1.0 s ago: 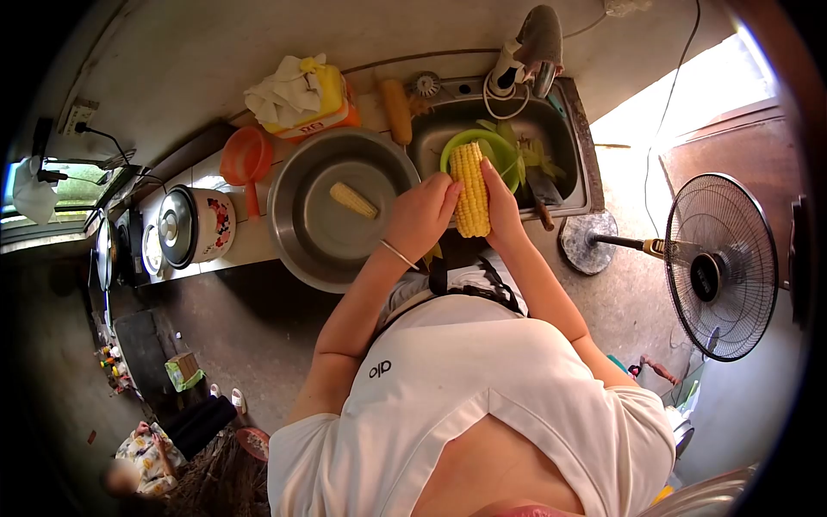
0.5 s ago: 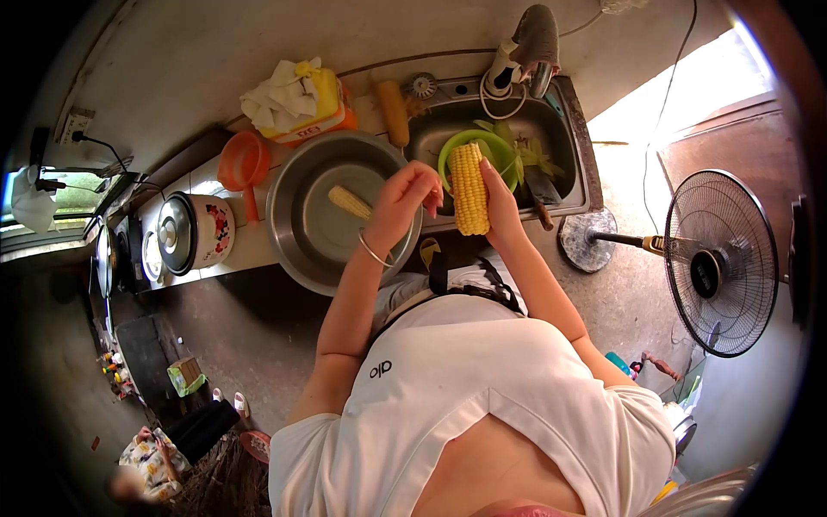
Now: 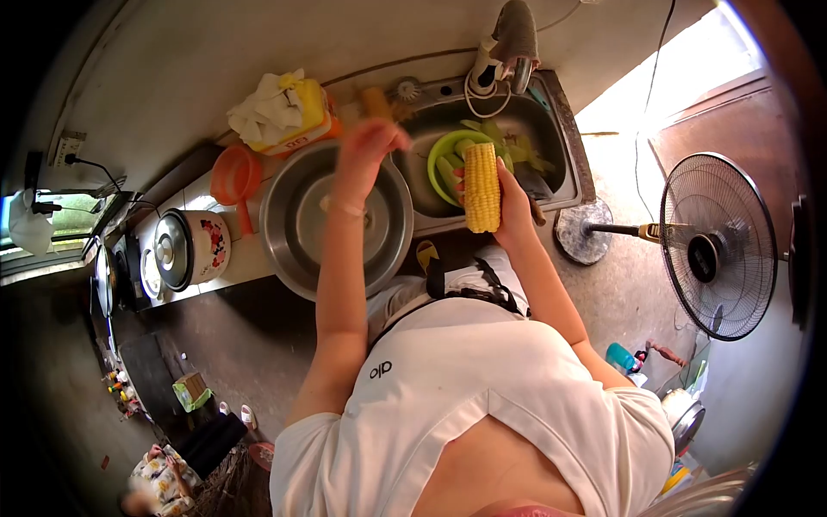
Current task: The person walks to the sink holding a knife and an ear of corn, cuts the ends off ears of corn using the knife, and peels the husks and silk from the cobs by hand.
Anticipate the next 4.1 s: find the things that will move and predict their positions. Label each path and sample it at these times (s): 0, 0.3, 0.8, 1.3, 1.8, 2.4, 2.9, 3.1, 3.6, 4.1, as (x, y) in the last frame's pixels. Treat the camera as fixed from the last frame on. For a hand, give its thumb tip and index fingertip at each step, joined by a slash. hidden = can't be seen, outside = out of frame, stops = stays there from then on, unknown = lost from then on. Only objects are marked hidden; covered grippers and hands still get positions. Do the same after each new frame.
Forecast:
large husked yellow corn cob: (482, 187) (488, 188) (468, 194) (472, 187) (464, 192) (473, 182) stops
left hand: (393, 139)/(391, 139) (460, 161)/(442, 162) (449, 169)/(437, 175) (436, 160)/(423, 158) (456, 176)/(444, 181) (457, 186)/(439, 185) (460, 194)/(453, 199) (452, 180)/(443, 183) (443, 182)/(436, 188) (472, 192)/(448, 188)
right hand: (500, 161)/(470, 158) (504, 163)/(478, 162) (481, 164)/(455, 173) (485, 159)/(463, 163) (477, 163)/(462, 161) (490, 159)/(471, 158) (484, 161)/(469, 162) (482, 162)/(469, 161) (478, 159)/(460, 160) (480, 161)/(468, 157)

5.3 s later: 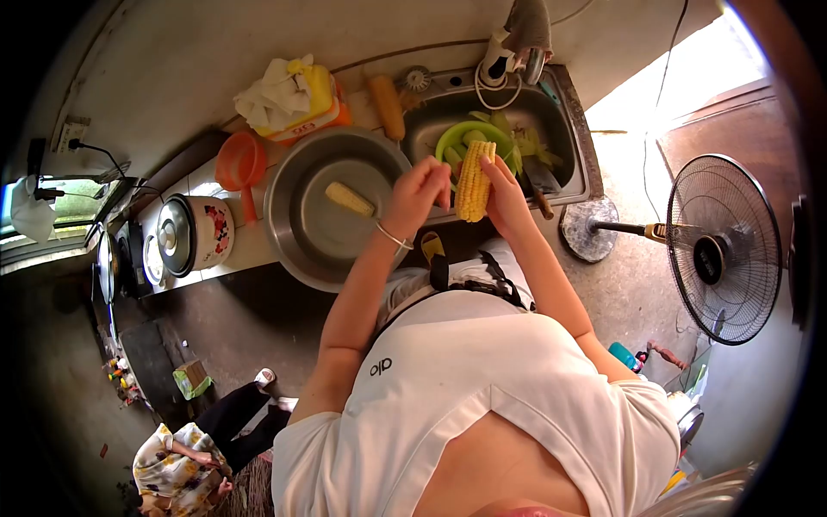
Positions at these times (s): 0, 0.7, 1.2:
large husked yellow corn cob: (474, 181) (478, 179) (427, 154)
left hand: (453, 178)/(447, 184) (460, 172)/(455, 154) (426, 144)/(438, 139)
right hand: (487, 156)/(472, 154) (495, 156)/(477, 153) (573, 228)/(574, 218)

